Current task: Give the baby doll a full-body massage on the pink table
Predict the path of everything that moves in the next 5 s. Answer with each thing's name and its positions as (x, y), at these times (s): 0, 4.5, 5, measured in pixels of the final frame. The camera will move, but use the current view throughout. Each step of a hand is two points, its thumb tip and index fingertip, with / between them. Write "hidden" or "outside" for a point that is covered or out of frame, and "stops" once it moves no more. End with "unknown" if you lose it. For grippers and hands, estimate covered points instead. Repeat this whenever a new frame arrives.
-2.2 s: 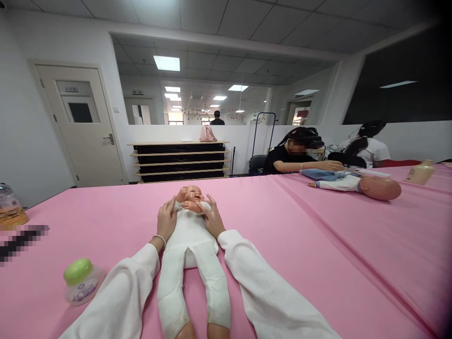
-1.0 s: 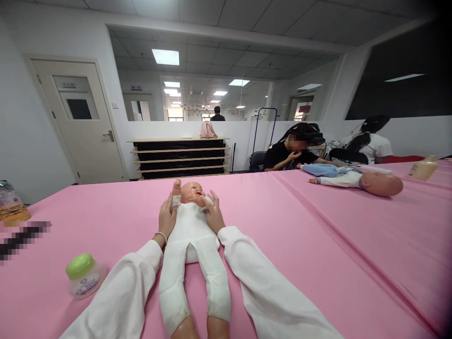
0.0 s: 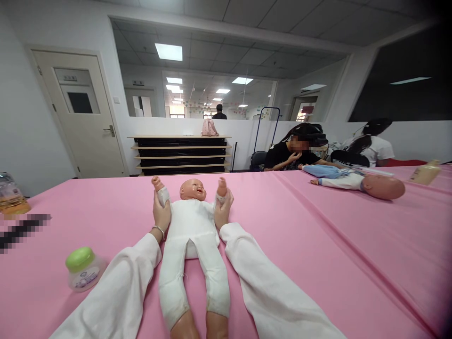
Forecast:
left hand: (168, 200)/(156, 189) (189, 206)/(198, 201) (151, 200)/(147, 195)
right hand: (220, 199)/(225, 187) (152, 284)/(150, 282) (265, 287)/(257, 270)

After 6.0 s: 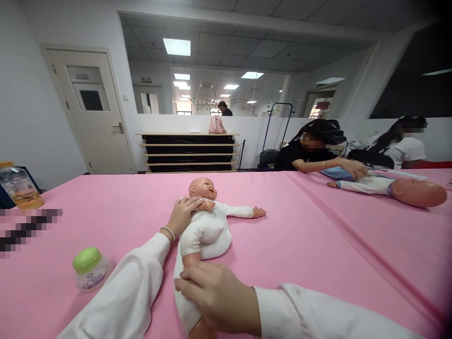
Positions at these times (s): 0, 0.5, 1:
left hand: (194, 208)/(204, 200) (166, 203)/(153, 198) (173, 199)/(160, 187)

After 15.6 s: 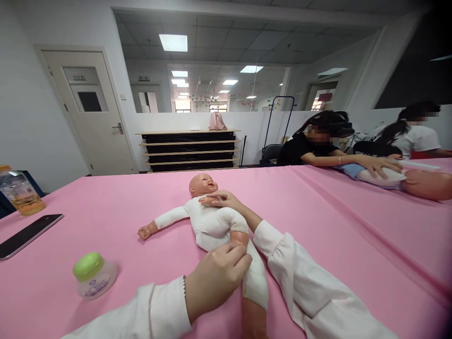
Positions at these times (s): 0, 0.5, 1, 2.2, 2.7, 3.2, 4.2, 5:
right hand: (209, 201)/(205, 196) (259, 188)/(255, 188) (246, 180)/(247, 178) (262, 197)/(270, 191) (231, 214)/(232, 205) (232, 214)/(227, 214) (265, 195)/(261, 198) (258, 197)/(256, 198)

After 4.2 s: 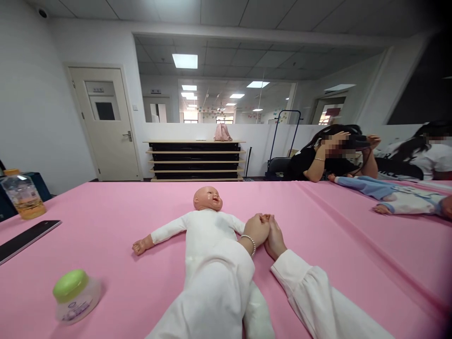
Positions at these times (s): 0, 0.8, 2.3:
left hand: (267, 218)/(266, 217) (259, 216)/(262, 216) (159, 231)/(147, 220)
right hand: (267, 213)/(263, 217) (259, 216)/(257, 217) (156, 223)/(155, 233)

